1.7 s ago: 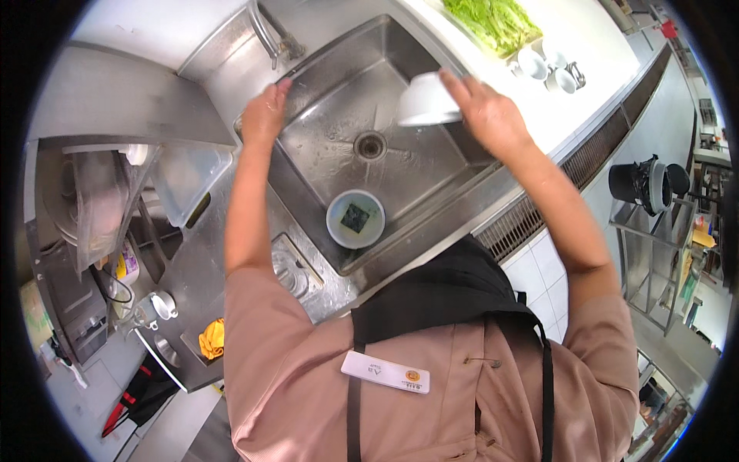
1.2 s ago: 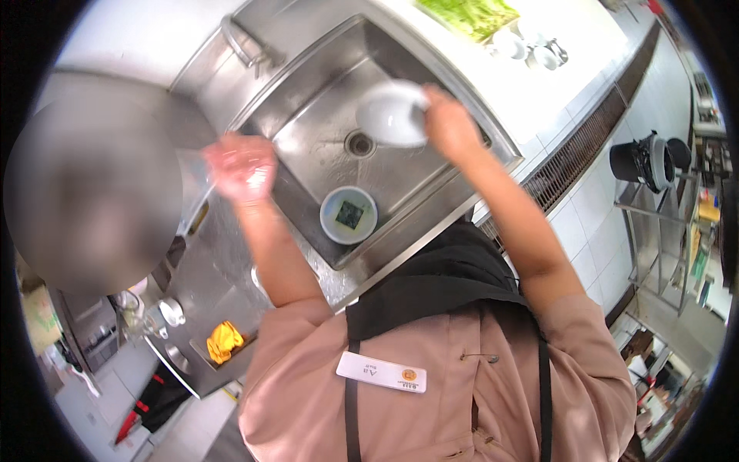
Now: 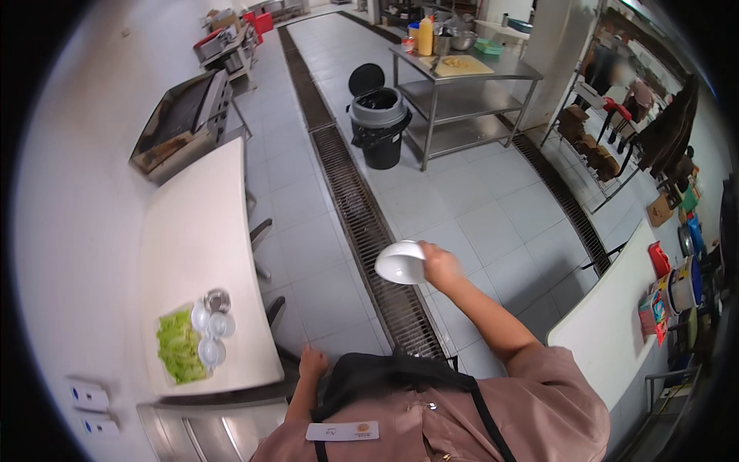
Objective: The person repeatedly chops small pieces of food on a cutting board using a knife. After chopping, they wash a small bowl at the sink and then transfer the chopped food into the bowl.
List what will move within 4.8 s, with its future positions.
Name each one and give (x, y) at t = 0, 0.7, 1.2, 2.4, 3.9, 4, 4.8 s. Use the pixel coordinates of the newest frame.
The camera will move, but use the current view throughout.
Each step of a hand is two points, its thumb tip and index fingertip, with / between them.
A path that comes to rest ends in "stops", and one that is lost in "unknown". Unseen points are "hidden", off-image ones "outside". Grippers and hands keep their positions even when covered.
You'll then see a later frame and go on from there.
small white bowl: (401, 262) (487, 233) (517, 222) (499, 70) (506, 71) (506, 70) (509, 76)
metal spoon: hidden hidden hidden hidden (445, 17) (444, 18) (425, 67)
black-handled kitchen knife: (436, 61) (436, 61) (436, 61) (436, 61) (436, 61) (436, 61) (425, 75)
left hand: (325, 357)/(320, 355) (343, 210)/(340, 212) (400, 170)/(397, 171) (458, 61)/(457, 62) (446, 31)/(444, 30) (446, 30)/(444, 29) (428, 79)/(426, 76)
right hand: (430, 260)/(425, 246) (478, 322)/(479, 326) (521, 224)/(524, 228) (504, 71)/(501, 76) (512, 72)/(510, 74) (512, 72)/(509, 73) (515, 76)/(512, 80)

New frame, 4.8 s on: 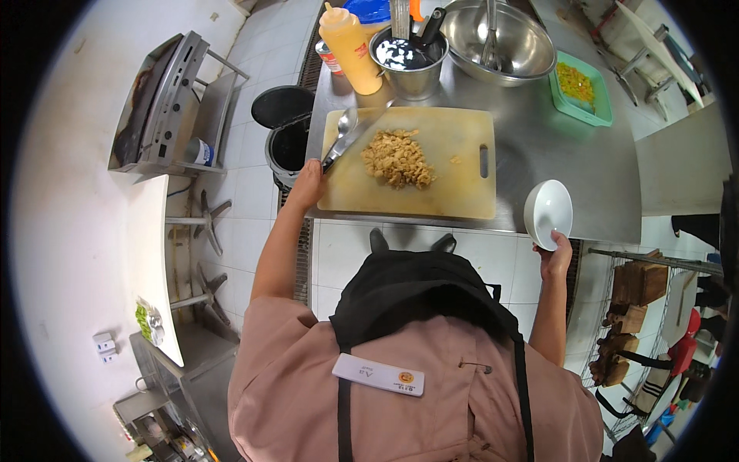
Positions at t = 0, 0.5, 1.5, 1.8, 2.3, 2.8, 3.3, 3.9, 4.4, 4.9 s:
small white bowl: (548, 214) (546, 242) (531, 250) (533, 239) (517, 174) (493, 173) (528, 199) (432, 267) (404, 238) (403, 234)
metal spoon: (341, 132) (381, 101) (432, 35) (408, 54) (365, 99) (333, 137) (337, 122) (439, 153) (407, 162) (398, 179)
black-handled kitchen knife: (350, 137) (389, 113) (397, 43) (379, 53) (362, 50) hidden hidden hidden hidden hidden
left hand: (323, 175)/(319, 169) (342, 125)/(345, 115) (367, 28)/(377, 24) (353, 44)/(360, 39) (322, 152)/(312, 161) (337, 172)/(328, 183) (332, 159)/(328, 161) (401, 150)/(416, 148) (357, 170)/(372, 162) (349, 181)/(366, 175)
right hand: (555, 231)/(547, 226) (549, 260)/(545, 254) (535, 269)/(536, 262) (538, 258)/(538, 251) (526, 190)/(522, 186) (507, 185)/(506, 184) (533, 217)/(531, 212) (451, 270)/(451, 265) (433, 229)/(421, 225) (429, 224)/(417, 224)

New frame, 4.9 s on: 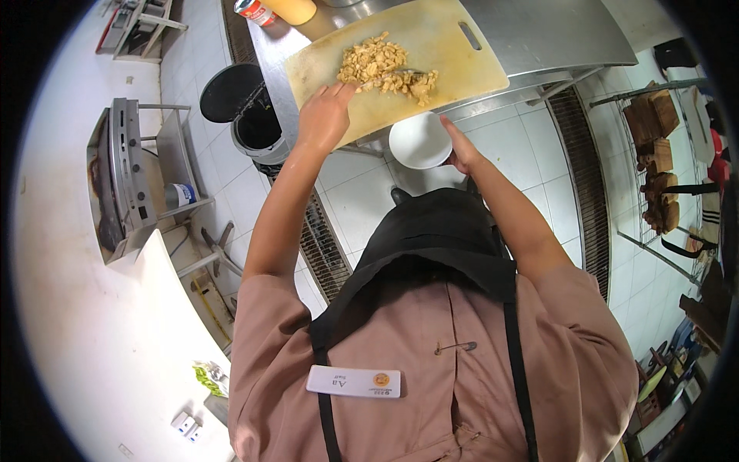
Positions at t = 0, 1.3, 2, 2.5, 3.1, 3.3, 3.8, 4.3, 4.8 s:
metal spoon: (390, 75) (393, 98) (396, 106) (368, 120) (364, 74) (367, 74) (385, 103) (397, 119) (389, 94)
left hand: (340, 101)/(355, 87) (349, 130)/(360, 114) (351, 136)/(362, 120) (340, 166)/(343, 147) (335, 123)/(341, 102) (340, 118)/(346, 99) (352, 143)/(360, 123) (363, 159)/(369, 139) (353, 138)/(360, 117)
right hand: (443, 115)/(428, 125) (444, 102)/(428, 112) stops

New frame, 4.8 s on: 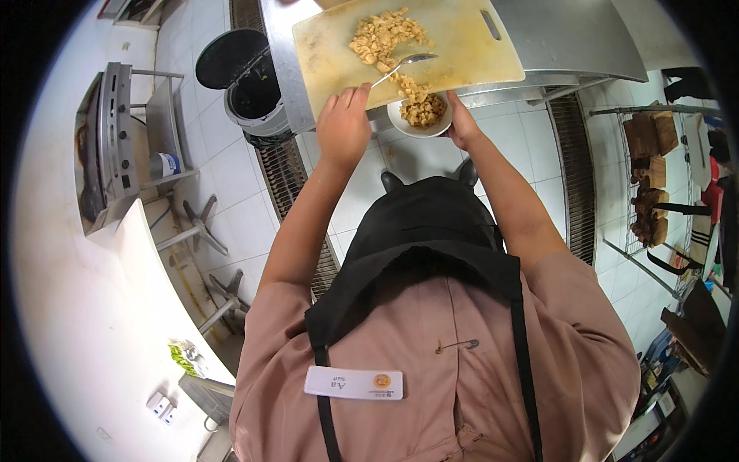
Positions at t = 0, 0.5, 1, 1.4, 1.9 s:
metal spoon: (401, 66) (381, 86) (390, 113) (385, 96) (391, 122)
left hand: (357, 107)/(367, 85) (338, 125)/(349, 104) (356, 147)/(363, 127) (351, 132)/(359, 113) (359, 160)/(365, 139)

